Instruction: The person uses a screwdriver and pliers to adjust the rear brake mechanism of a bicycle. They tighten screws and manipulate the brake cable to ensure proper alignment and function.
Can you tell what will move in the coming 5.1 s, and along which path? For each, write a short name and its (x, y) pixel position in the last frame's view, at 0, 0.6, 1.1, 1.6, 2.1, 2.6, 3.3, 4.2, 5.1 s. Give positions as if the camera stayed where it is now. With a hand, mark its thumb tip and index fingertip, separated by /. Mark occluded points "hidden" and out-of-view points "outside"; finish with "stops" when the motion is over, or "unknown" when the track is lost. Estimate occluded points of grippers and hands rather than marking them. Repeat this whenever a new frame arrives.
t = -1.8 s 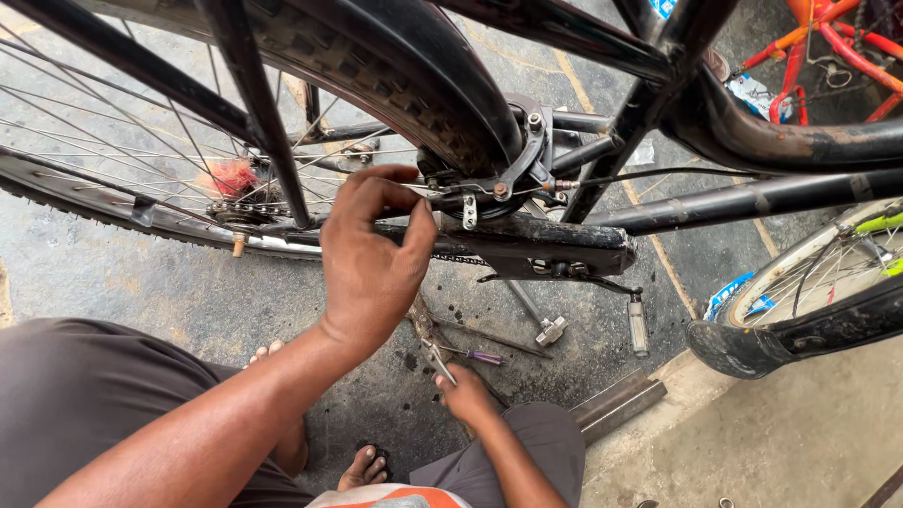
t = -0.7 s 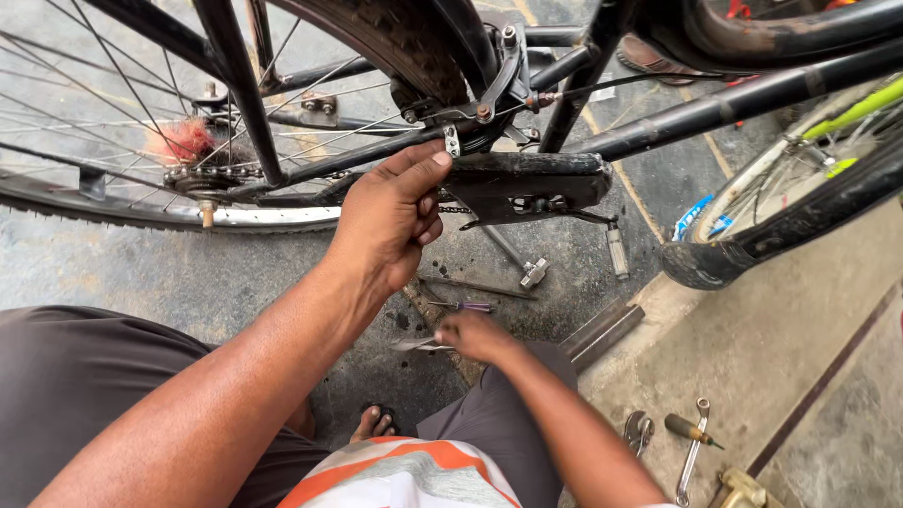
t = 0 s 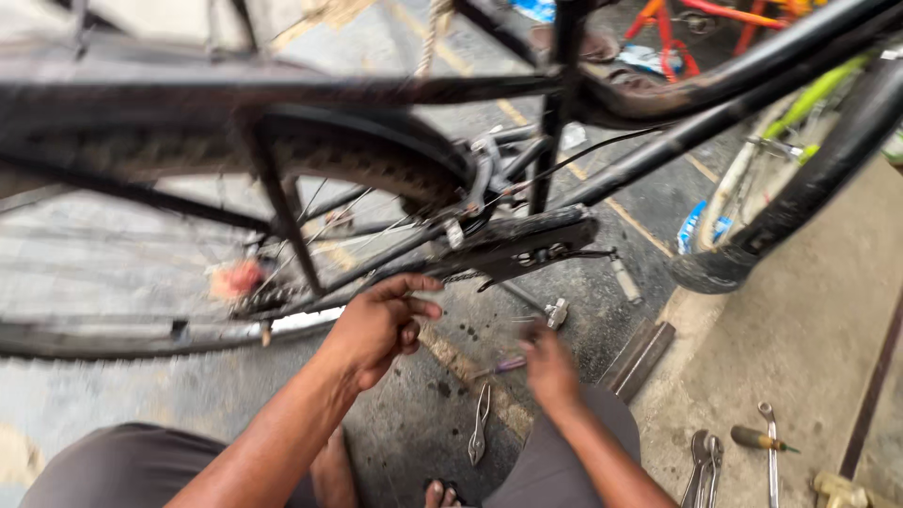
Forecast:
long iron tongs: hidden (467, 466) (330, 471) (311, 479) (268, 464) (284, 447) (326, 443) (378, 485) (402, 467)
left hand: (418, 313)/(442, 295) (524, 372)/(510, 336) (421, 310)/(407, 272) (418, 292)/(399, 259) (405, 287)/(388, 263) (406, 291)/(383, 272) (428, 261)/(443, 279) (435, 267)/(446, 270) (436, 280)/(445, 277)
right hand: (519, 335)/(519, 318) outside outside outside outside outside outside outside outside

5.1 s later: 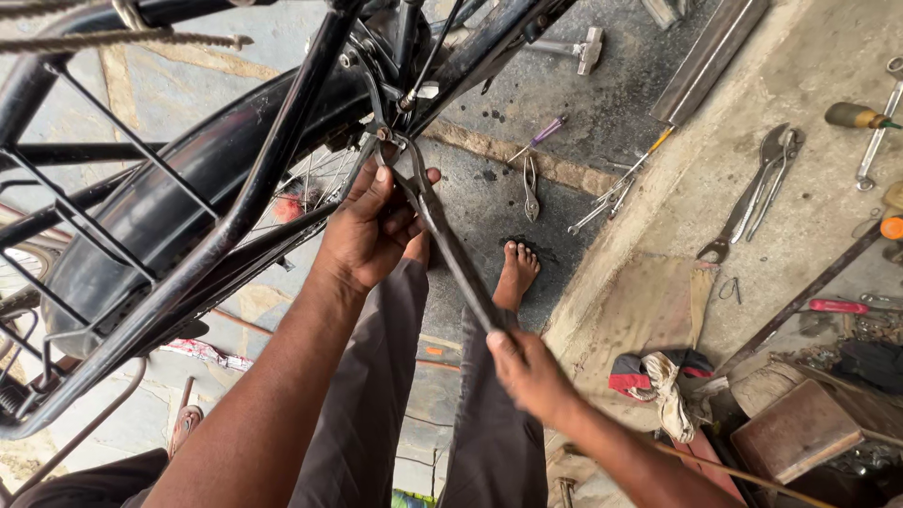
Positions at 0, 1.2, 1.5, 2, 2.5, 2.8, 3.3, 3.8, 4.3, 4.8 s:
long iron tongs: (454, 261) (576, 278) (555, 167) (477, 202) (473, 228) stops
left hand: (381, 169)/(396, 145) (400, 148)/(407, 129) (405, 150)/(418, 122) (445, 188)/(449, 170) (454, 165)/(438, 116) (458, 144)/(470, 121) (467, 139)/(481, 124) (482, 142)/(496, 129) (488, 138)/(503, 127) (488, 141)/(504, 128)
right hand: (496, 331)/(507, 364) (617, 333)/(606, 313) (631, 187)/(620, 165) (487, 173)/(475, 164) (466, 149)/(455, 148) (391, 107)/(390, 110) (406, 100)/(395, 101) (397, 79)/(408, 74) (403, 95)/(412, 89) (395, 72)/(420, 68)

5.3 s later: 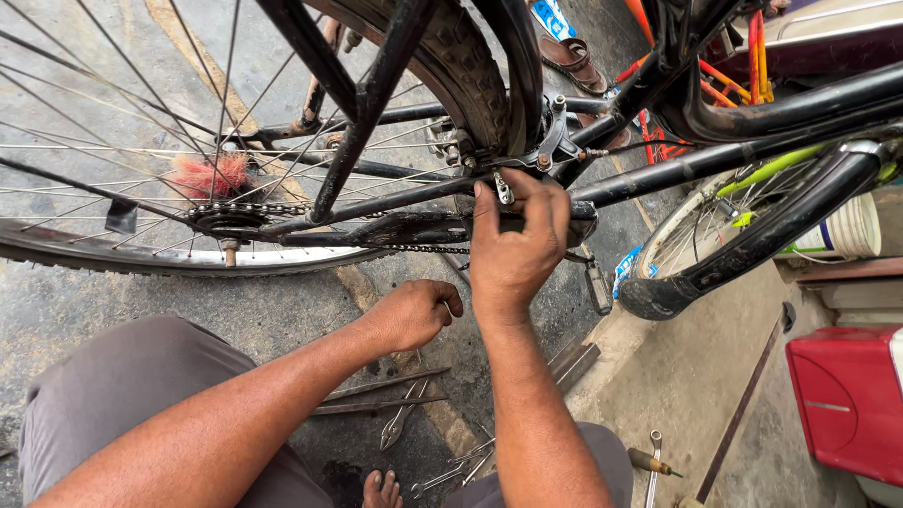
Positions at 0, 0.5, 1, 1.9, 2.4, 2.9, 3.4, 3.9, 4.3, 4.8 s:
steel pliers: (399, 418) (399, 418) (399, 418) (460, 401) (406, 299) (488, 206) (483, 188) (472, 178) (471, 186) (470, 194)
left hand: (441, 313)/(452, 315) (438, 315)/(449, 317) (396, 313)/(398, 314) (447, 417)/(446, 384) (385, 319)/(337, 342) (456, 177)/(415, 231) (457, 156)/(412, 194) (393, 154)/(353, 149) (383, 177)/(338, 170) (444, 172)/(381, 214)
right hand: (480, 187)/(508, 188) (484, 196)/(505, 198) (484, 174)/(506, 176) (508, 226)/(524, 198) (425, 268)/(412, 262) (469, 183)/(440, 178) (465, 178)/(433, 165) (462, 187)/(422, 181) (463, 196)/(425, 175) (458, 181)/(424, 180)

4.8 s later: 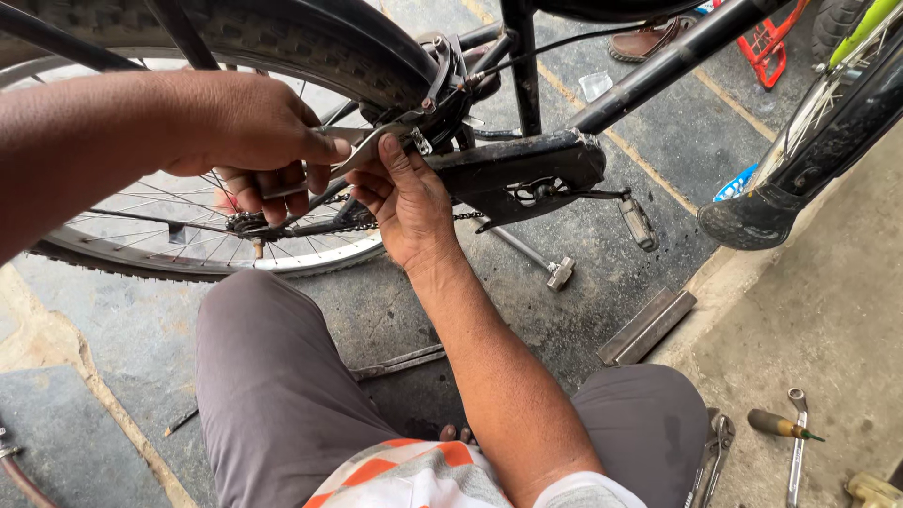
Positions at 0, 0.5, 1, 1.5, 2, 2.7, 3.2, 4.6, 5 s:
steel pliers: (356, 152) (363, 140) (372, 138) (395, 259) (473, 209) (464, 179) (463, 179) (501, 133) (486, 134)
left hand: (349, 142)/(312, 191) (372, 124)/(305, 162) (366, 130)/(296, 141) (377, 300)/(367, 292) (429, 179)/(380, 136) (443, 175)/(402, 152) (441, 172)/(402, 137) (446, 144)/(406, 152) (451, 147)/(408, 151)
right hand: (393, 146)/(376, 155) (400, 141)/(379, 153) (400, 145)/(372, 155) (378, 264)/(357, 265) (466, 235)/(451, 220) (465, 199)/(461, 210) (449, 201)/(458, 219) (515, 157)/(524, 144) (512, 153)/(523, 134)

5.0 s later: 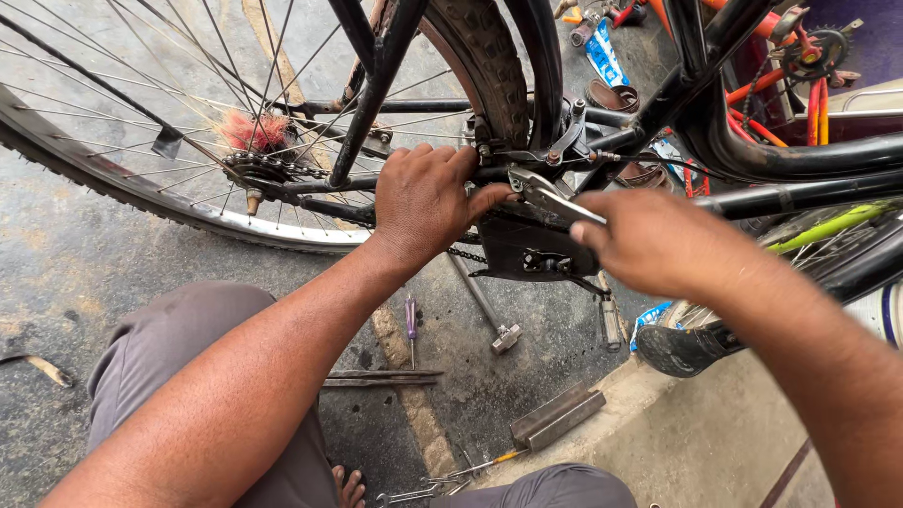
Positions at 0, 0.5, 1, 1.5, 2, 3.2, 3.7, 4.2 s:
steel pliers: (556, 205) (531, 224) (509, 288) (431, 352) (422, 361) (410, 366) (414, 357) (416, 354)
left hand: (511, 199)/(459, 179) (510, 210)/(463, 177) (509, 204)/(458, 183) (488, 177)/(439, 186) (472, 167)/(430, 179) (337, 448)/(345, 449) unknown
right hand: (576, 234)/(581, 219) (525, 247)/(537, 272) (502, 303)/(485, 293) (432, 373)/(430, 373) (427, 384)/(430, 376) (421, 399)/(414, 397) (411, 387)/(407, 382) (411, 384)/(411, 378)

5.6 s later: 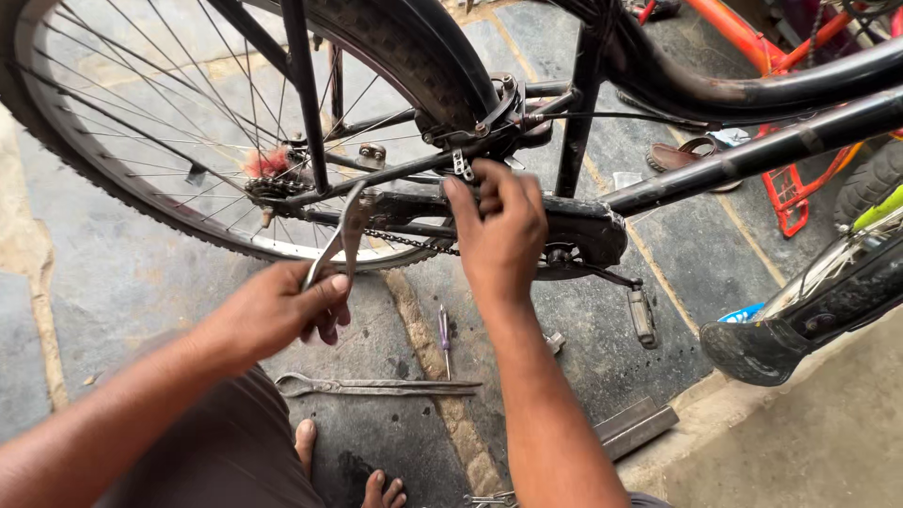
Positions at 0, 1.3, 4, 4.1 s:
steel pliers: (343, 240) (413, 145) (413, 364) (413, 364)
left hand: (346, 285)/(337, 321) (314, 138)/(359, 94) (392, 133)/(394, 156) (396, 141)/(400, 167)
right hand: (446, 189)/(462, 189) (452, 174)/(460, 167) (435, 171)/(444, 152) (441, 177)/(451, 163)

